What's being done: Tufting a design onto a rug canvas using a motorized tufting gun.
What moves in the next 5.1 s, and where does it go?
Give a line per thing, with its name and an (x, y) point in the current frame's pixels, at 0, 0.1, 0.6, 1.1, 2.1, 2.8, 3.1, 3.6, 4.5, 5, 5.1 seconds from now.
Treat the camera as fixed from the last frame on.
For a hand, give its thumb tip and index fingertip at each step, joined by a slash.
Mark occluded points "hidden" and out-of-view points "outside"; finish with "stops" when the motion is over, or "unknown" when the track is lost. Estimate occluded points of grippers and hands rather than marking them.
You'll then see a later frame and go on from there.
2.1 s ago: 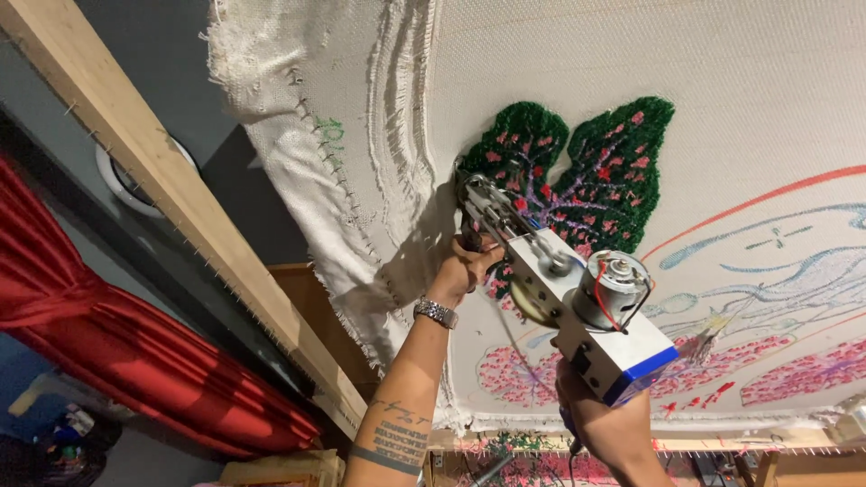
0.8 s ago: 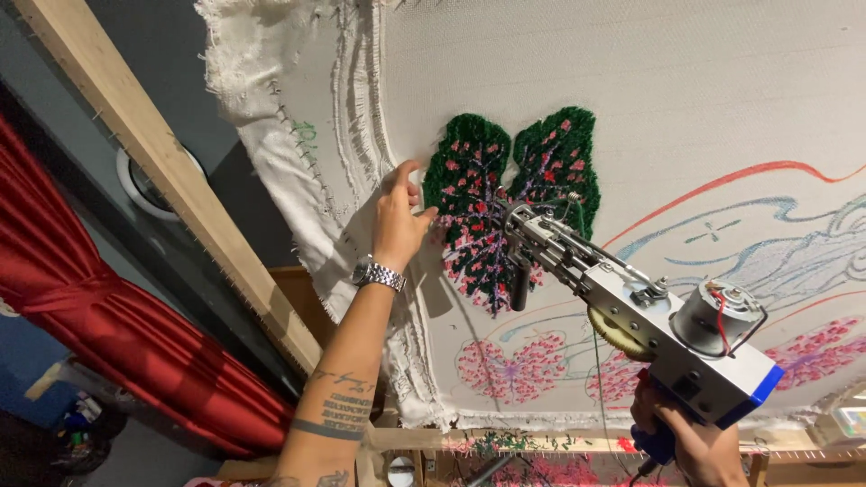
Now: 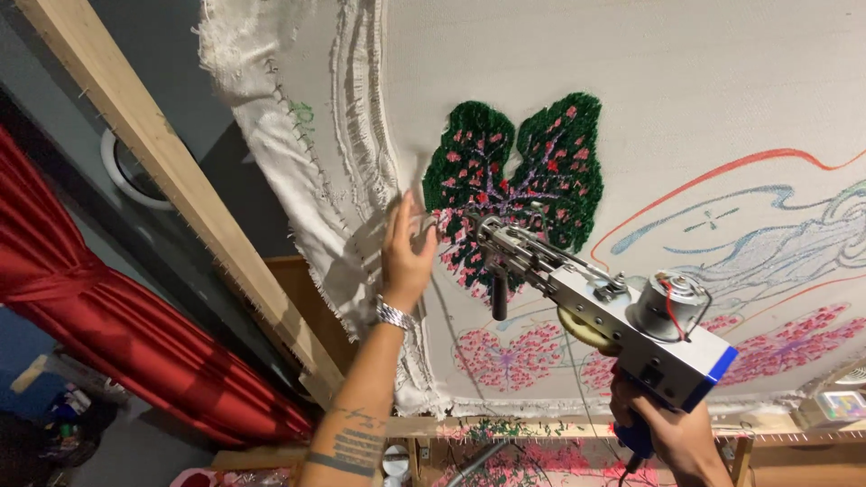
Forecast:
silver and blue tufting gun: (605, 304) (591, 304) (605, 311) (608, 313) (561, 303) (522, 292) (524, 293) (527, 293) (570, 293) (655, 302) (656, 308)
left hand: (433, 230)/(409, 190) (437, 244)/(422, 222) (441, 218)/(433, 208) (433, 234)/(429, 233) (505, 284)/(487, 290) (478, 260)/(471, 257) (477, 258)/(468, 252) (478, 256)/(472, 245) (500, 268)/(494, 268) (476, 242)/(467, 233) (451, 223)/(438, 207)
right hand: (628, 395)/(625, 374) (620, 396)/(619, 376) (625, 403)/(628, 380) (627, 406)/(629, 384) (566, 371)/(570, 358) (521, 353)/(527, 342) (525, 359)/(528, 352) (534, 365)/(540, 350) (581, 366)/(578, 345) (676, 388)/(674, 371) (680, 396)/(677, 380)

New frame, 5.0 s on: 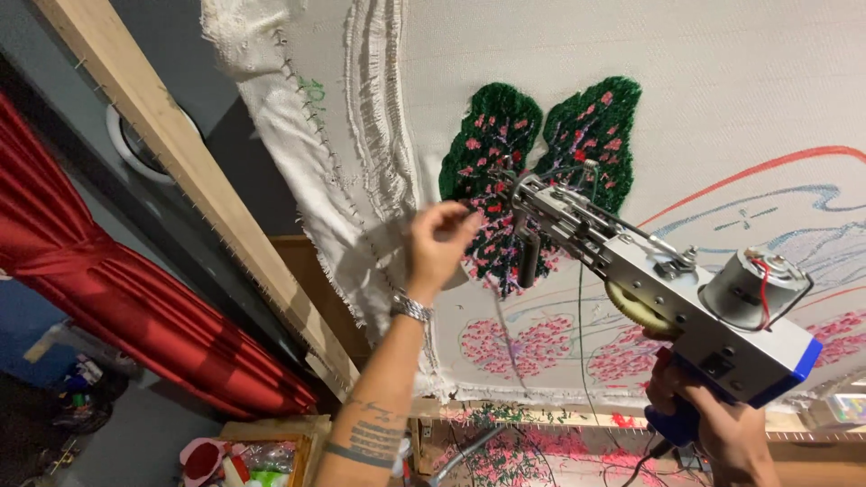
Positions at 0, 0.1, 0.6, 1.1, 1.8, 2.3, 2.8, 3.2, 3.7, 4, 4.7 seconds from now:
silver and blue tufting gun: (660, 291) (661, 297) (665, 326) (679, 344) (672, 343) (673, 341) (682, 343) (675, 345) (669, 342) (675, 347) (677, 353)
left hand: (479, 221)/(470, 211) (454, 200)/(441, 183) (452, 179)/(417, 137) (433, 162)/(430, 160) (436, 157)/(426, 159) (456, 162)/(436, 163) (454, 202)/(434, 201) (441, 201)/(440, 197) (487, 180)/(466, 171) (502, 191)/(491, 189) (488, 203)/(486, 198)
right hand: (676, 378)/(674, 362) (679, 387)/(677, 371) (686, 414)/(681, 387) (697, 429)/(691, 392) (690, 433)/(683, 397) (691, 433)/(689, 394) (694, 431)/(687, 398) (690, 434)/(688, 406) (686, 436)/(684, 406) (692, 439)/(693, 408) (699, 447)/(710, 415)

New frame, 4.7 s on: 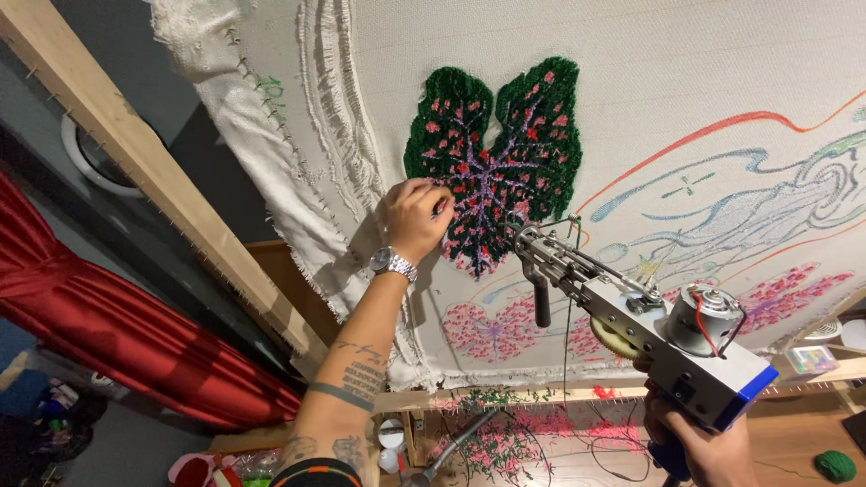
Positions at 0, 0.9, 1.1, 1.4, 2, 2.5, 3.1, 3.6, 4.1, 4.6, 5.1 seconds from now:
silver and blue tufting gun: (639, 323) (624, 300) (620, 290) (610, 275) (555, 284) (563, 280) (564, 300) (583, 310) (586, 304) (563, 298) (525, 282)
left hand: (450, 195)/(447, 191) (437, 175)/(431, 175) (439, 197)/(436, 200) (458, 233)/(445, 244) (472, 305)/(475, 309) (488, 317)/(493, 307) (485, 302)/(488, 304) (502, 301)/(504, 297) (502, 294)/(508, 299) (491, 284)/(489, 277) (474, 272)/(471, 263)
right hand: (664, 410)/(673, 379) (646, 382)/(635, 352) (643, 370)/(632, 343) (644, 350)/(631, 332) (602, 331)/(593, 329) (590, 317)/(598, 315) (582, 355)/(585, 358) (599, 370)/(597, 359) (613, 372)/(616, 368) (566, 360)/(566, 346) (515, 338)/(515, 329)

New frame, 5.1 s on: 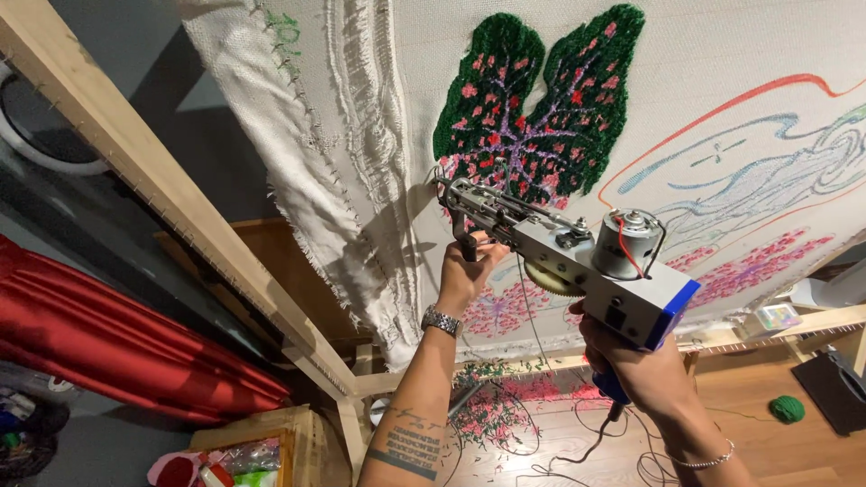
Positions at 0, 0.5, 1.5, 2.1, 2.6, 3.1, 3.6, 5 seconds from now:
silver and blue tufting gun: (571, 260) (533, 250) (572, 280) (566, 265) (531, 264) (534, 264) (573, 266) (618, 278)
left hand: (499, 247)/(491, 236) (474, 233)/(469, 232) (485, 245)/(478, 253) (488, 234)/(482, 238) (469, 222)/(469, 226) (470, 217)/(466, 216) (495, 232)/(497, 230) (461, 207)/(452, 186)
right hand: (585, 326)/(580, 315) (538, 315)/(538, 301) (584, 356)/(585, 332) (576, 341)/(575, 326) (535, 337)/(536, 321) (537, 341)/(538, 326) (585, 346)/(584, 324) (636, 364)/(641, 339)

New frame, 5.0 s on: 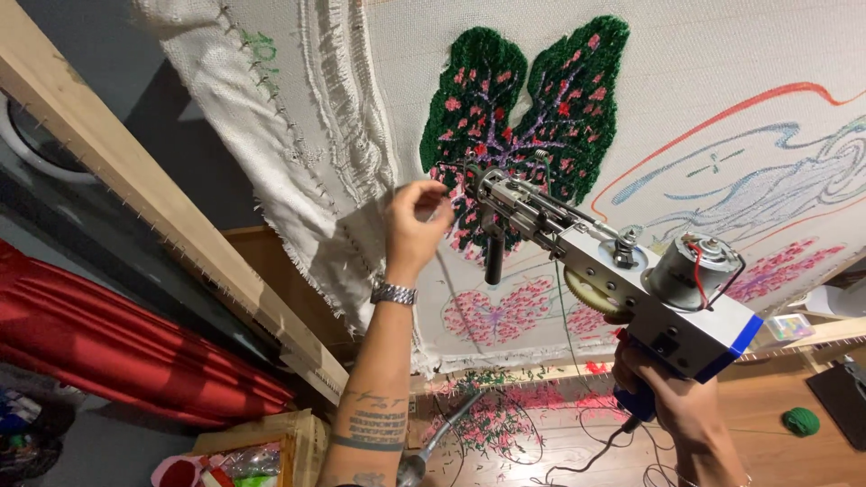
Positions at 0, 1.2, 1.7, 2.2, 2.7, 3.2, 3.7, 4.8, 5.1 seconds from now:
silver and blue tufting gun: (617, 277) (616, 271) (610, 277) (622, 288) (612, 270) (597, 259) (562, 246) (562, 257) (588, 263)
left hand: (462, 208)/(453, 188) (439, 169)/(438, 159) (508, 255)/(502, 240) (540, 274)/(542, 281) (530, 252)/(530, 259) (523, 241)/(502, 251) (506, 232)/(492, 242) (506, 232)/(497, 244) (520, 241)/(507, 254)
right hand: (635, 362)/(640, 337) (629, 358)/(632, 332) (633, 353)/(623, 330) (657, 363)/(659, 359) (638, 347)/(628, 328) (618, 332)/(604, 309) (579, 324)/(579, 302) (570, 333)/(569, 314) (601, 339)/(596, 319)

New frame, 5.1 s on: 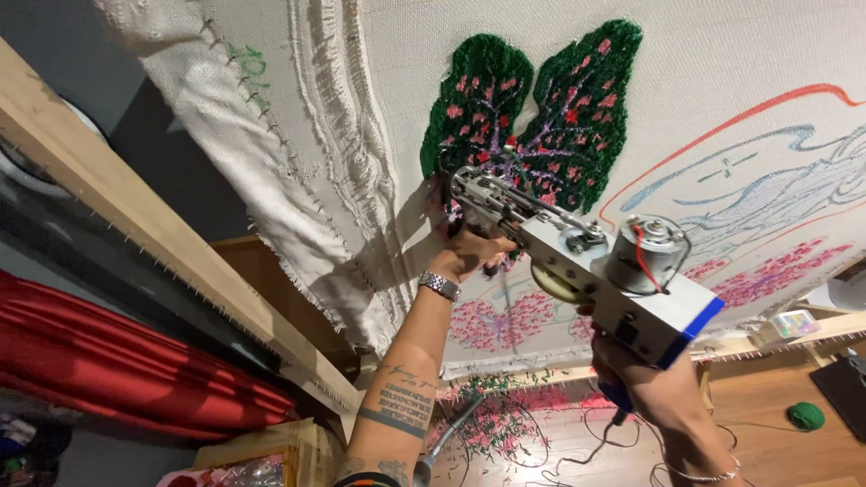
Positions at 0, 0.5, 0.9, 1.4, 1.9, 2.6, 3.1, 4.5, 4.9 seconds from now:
silver and blue tufting gun: (585, 266) (610, 283) (578, 269) (544, 249) (532, 262) (596, 271) (619, 281) (623, 275) (605, 272)
left hand: (516, 244)/(503, 257) (527, 257)/(525, 252) (511, 257)/(502, 264) (486, 234)/(479, 246) (472, 235)/(465, 243) (518, 243)/(512, 255) (536, 260)/(539, 256) (442, 172)/(430, 162) (452, 219)/(446, 218)
right hand: (599, 347)/(594, 326) (627, 362)/(627, 338) (604, 345)/(599, 329) (561, 328)/(560, 310) (542, 337)/(541, 321) (616, 358)/(616, 339) (640, 369)/(634, 344) (645, 355)/(641, 334) (631, 353)/(628, 334)

